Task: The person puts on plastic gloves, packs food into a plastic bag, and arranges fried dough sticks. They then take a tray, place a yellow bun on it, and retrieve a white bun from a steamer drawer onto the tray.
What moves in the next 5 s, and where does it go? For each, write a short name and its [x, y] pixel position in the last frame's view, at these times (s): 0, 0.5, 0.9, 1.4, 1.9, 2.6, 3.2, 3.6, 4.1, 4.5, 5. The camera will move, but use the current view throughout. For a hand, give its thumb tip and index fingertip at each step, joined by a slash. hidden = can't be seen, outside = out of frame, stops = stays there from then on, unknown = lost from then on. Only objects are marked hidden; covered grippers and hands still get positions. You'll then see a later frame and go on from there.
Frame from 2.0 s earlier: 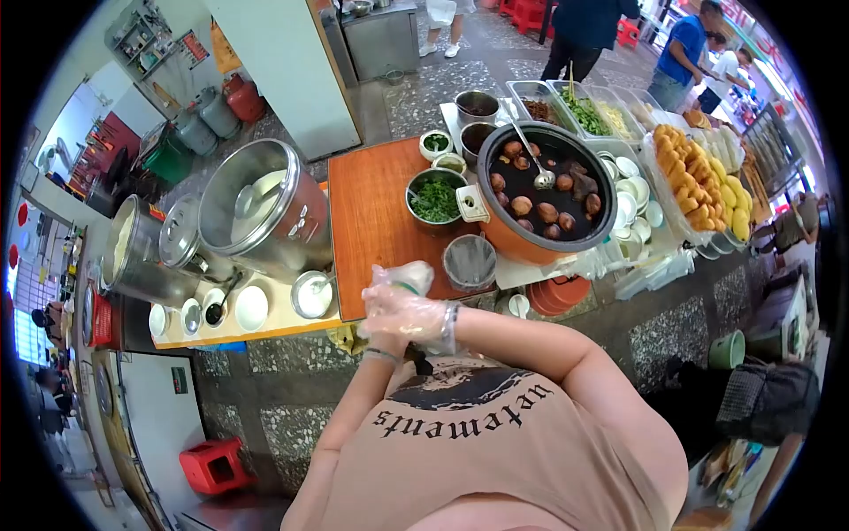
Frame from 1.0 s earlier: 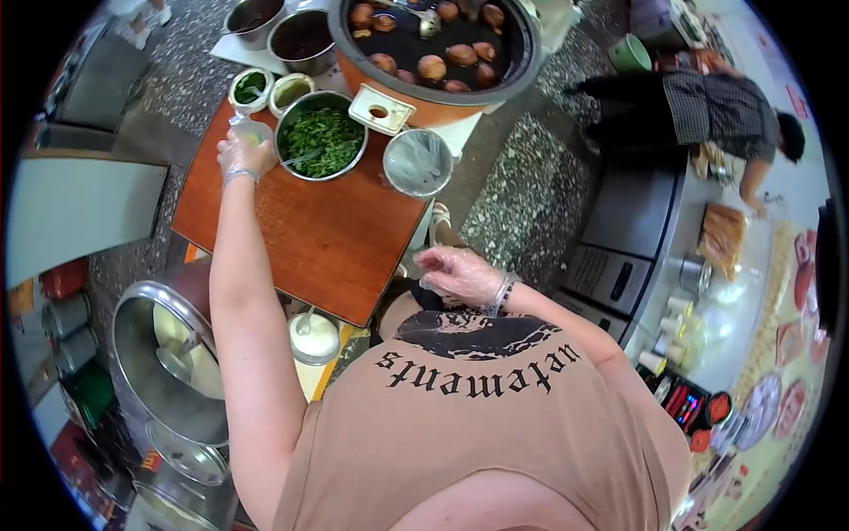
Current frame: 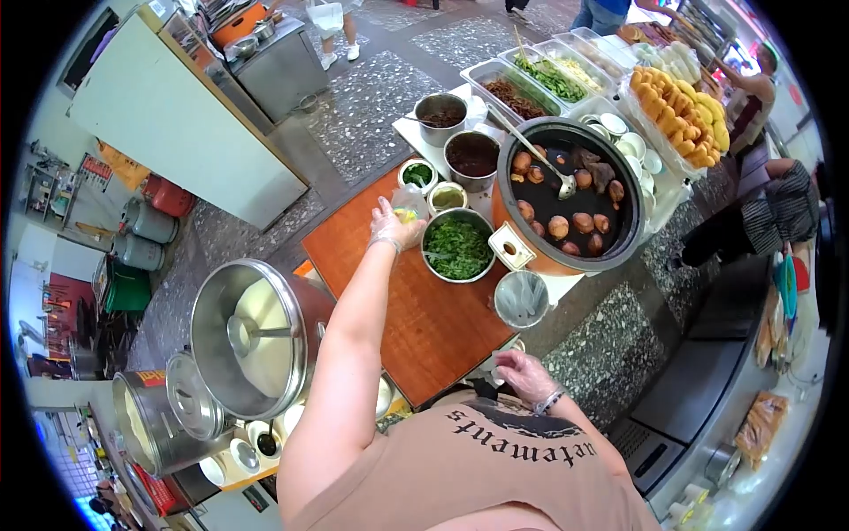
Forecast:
left hand: [424, 226]/[378, 198] [419, 295]/[384, 269] [444, 335]/[421, 312] [481, 279]/[452, 245] [447, 269]/[443, 248] [507, 327]/[508, 315] [539, 349]/[534, 331] [441, 301]/[454, 290] [404, 319]/[444, 287] [394, 321]/[436, 284] [426, 344]/[445, 327]
right hand: [498, 371]/[496, 359] [479, 376]/[477, 363] [454, 395]/[445, 365] [485, 369]/[490, 370] [478, 376]/[465, 349] [495, 404]/[487, 379] [541, 353]/[544, 347] [497, 406]/[498, 388] [486, 403]/[481, 401] [494, 411]/[498, 408] [571, 332]/[566, 323]

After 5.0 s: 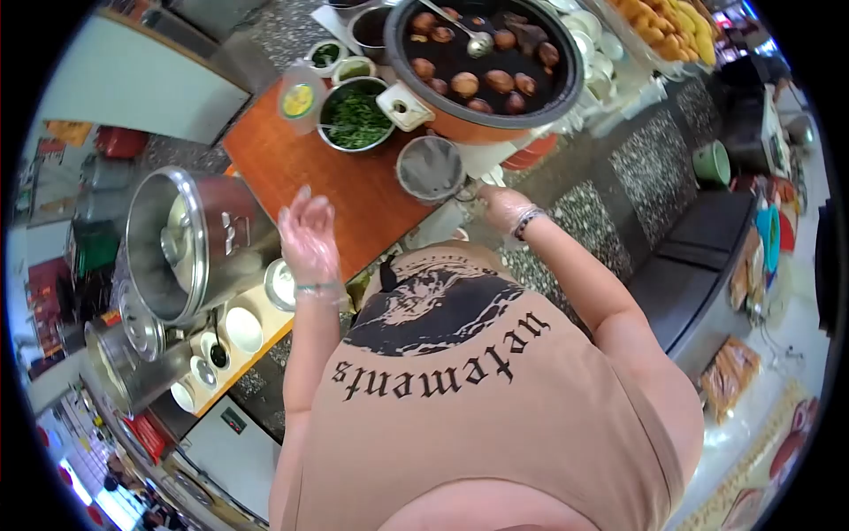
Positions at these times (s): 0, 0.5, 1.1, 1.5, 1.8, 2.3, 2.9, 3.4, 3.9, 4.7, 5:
clear plastic carrier bag: hidden hidden hidden [480, 193] [501, 195] [533, 221] [582, 119] [505, 156] [435, 169] [434, 236] [500, 236]
small white plastic scrap: hidden hidden hidden hidden hidden hidden hidden hidden hidden [441, 196] [500, 191]
left hand: [282, 208]/[305, 190] [364, 234]/[375, 229] [388, 263]/[398, 261] [425, 248]/[428, 244] [471, 214]/[472, 215] [511, 219]/[496, 182] [529, 86]/[544, 89] [490, 145]/[496, 133] [352, 136]/[348, 139] [433, 204]/[438, 195] [499, 199]/[500, 197]
right hand: [484, 205]/[480, 193] [492, 188]/[500, 181] [510, 139]/[499, 140] [501, 159]/[496, 158] [505, 186]/[506, 189] [540, 210]/[532, 212] [605, 135]/[589, 126] [537, 113]/[525, 111] [487, 138]/[480, 134] [444, 244]/[439, 234] [495, 227]/[493, 207]

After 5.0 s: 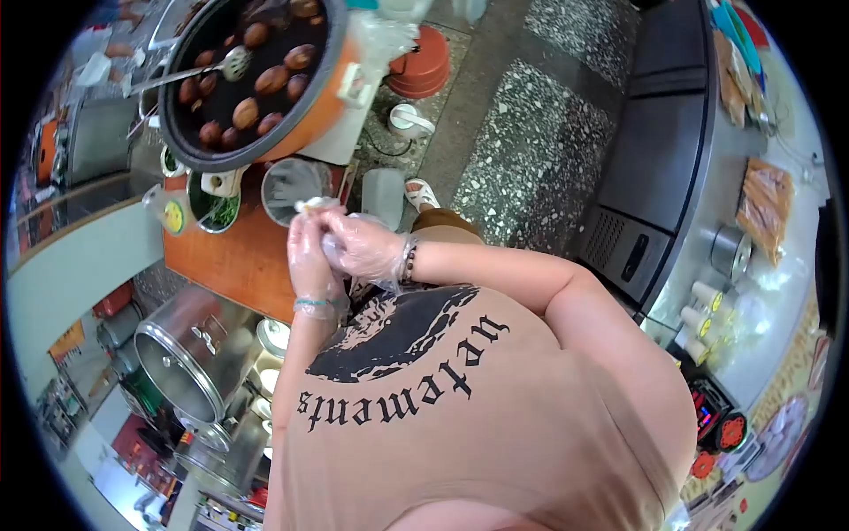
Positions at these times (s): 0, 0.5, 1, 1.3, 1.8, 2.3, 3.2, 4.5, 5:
clear plastic carrier bag: [341, 248] [447, 322] [479, 319] [564, 193] [611, 89] [609, 36] [317, 297] [230, 318] [225, 300]
small white plastic scrap: [312, 206] [461, 172] [590, 160] hidden hidden hidden hidden hidden hidden
left hand: [316, 215]/[321, 206] [443, 275]/[446, 276] [449, 288]/[454, 288] [547, 160]/[553, 168] [598, 64]/[602, 74] [579, 17]/[574, 18] [284, 375]/[284, 372] [208, 338]/[211, 333] [226, 304]/[230, 298]
right hand: [322, 250]/[317, 226] [435, 281]/[426, 261] [591, 162]/[588, 169] [581, 154]/[578, 160] outside/[707, 4] [630, 35]/[586, 5] [277, 244]/[290, 248] [237, 290]/[228, 285] [232, 276]/[229, 267]

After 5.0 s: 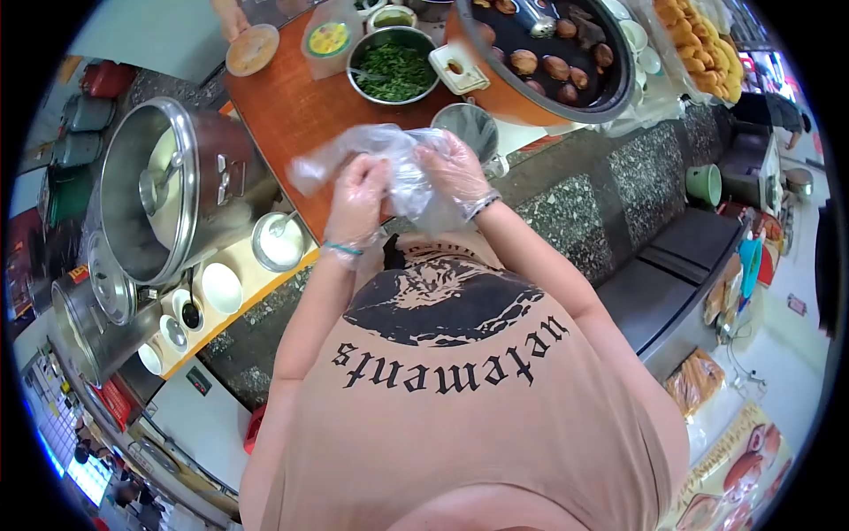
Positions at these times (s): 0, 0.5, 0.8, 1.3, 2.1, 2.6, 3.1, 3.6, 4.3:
clear plastic carrier bag: [378, 162] [380, 192] [369, 202] [384, 184] [449, 167] [444, 132] [448, 124] [444, 108] [418, 145]
spare clear plastic bag: [427, 190] [533, 147] [484, 134] [472, 114] hidden hidden hidden hidden hidden
left hand: [384, 166]/[391, 166] [350, 189]/[346, 186] [352, 200]/[350, 196] [364, 185]/[366, 182] [431, 195]/[422, 198] [427, 138]/[426, 140] [433, 166]/[437, 148] [424, 158]/[412, 141] [263, 154]/[249, 144]
right hand: [417, 150]/[416, 140] [521, 151]/[521, 152] [472, 130]/[467, 128] [470, 120]/[471, 111] [471, 136]/[463, 147] [483, 119]/[469, 125] [460, 123]/[466, 115] [438, 105]/[428, 109] [468, 110]/[462, 114]

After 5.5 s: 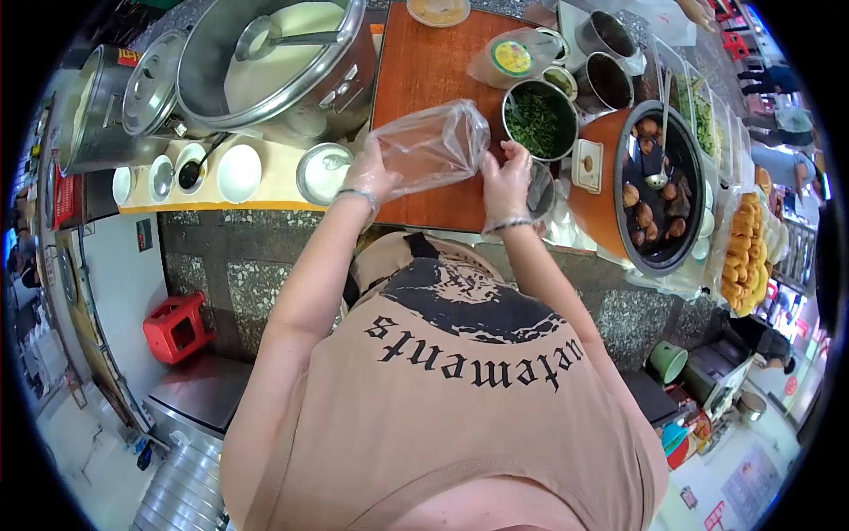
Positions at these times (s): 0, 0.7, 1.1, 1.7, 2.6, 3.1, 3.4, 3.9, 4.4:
clear plastic carrier bag: [427, 146] [408, 163] [403, 157] [411, 161] [422, 139] [422, 138] [421, 139] [421, 141] [416, 145]
round lidded tub of orange food: [438, 9] [438, 9] [437, 20] [430, 94] [417, 144] [416, 142] [414, 147] stops
left hand: [398, 173]/[377, 138] [388, 178]/[379, 155] [376, 173]/[367, 147] [384, 154]/[382, 133] [408, 157]/[403, 119] [406, 162]/[404, 121] [410, 163]/[403, 122] [397, 186]/[397, 125] [386, 145]/[365, 117]
right hand: [493, 160]/[505, 145] [449, 29]/[451, 36] [444, 36]/[446, 36] [457, 117]/[459, 118] [413, 177]/[429, 126] [408, 184]/[426, 127] [414, 190]/[424, 132] [416, 191]/[416, 129] [455, 128]/[461, 135]

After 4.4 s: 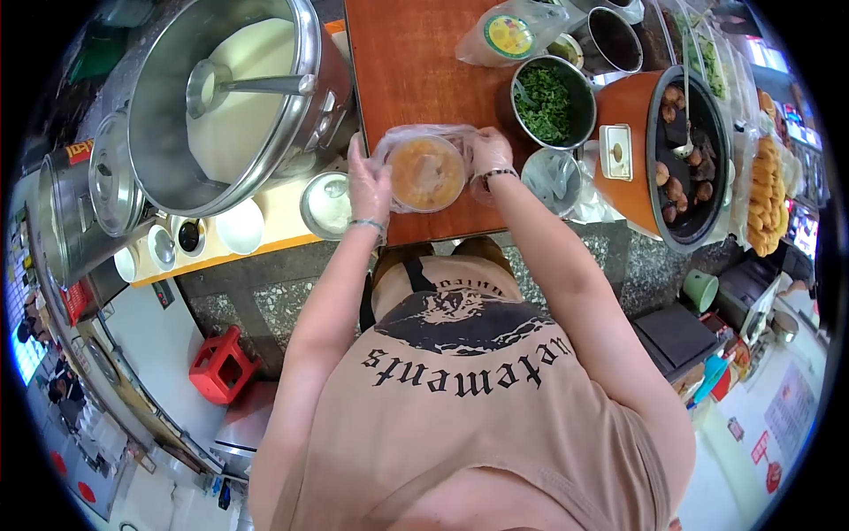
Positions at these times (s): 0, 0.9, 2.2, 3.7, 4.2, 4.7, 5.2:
clear plastic carrier bag: [424, 162] [453, 180] [482, 197] [467, 83] [469, 44] [595, 84] [595, 84]
round lidded tub of orange food: [426, 171] [454, 182] [472, 192] [464, 88] [467, 50] [595, 90] [595, 90]
spare clear plastic bag: [593, 192] [593, 192] [593, 192] [593, 192] [593, 192] [576, 197] [673, 270]
left hand: [392, 172]/[359, 144] [401, 146]/[409, 153] [408, 194]/[411, 194] [468, 47]/[449, 21] [425, 14]/[423, 11] [563, 188]/[563, 136] [641, 299]/[664, 269]
right hand: [463, 132]/[470, 135] [490, 132]/[487, 143] [573, 193]/[569, 192] [510, 255]/[516, 220] [548, 266]/[554, 243] [573, 203]/[578, 194] [609, 280]/[611, 278]

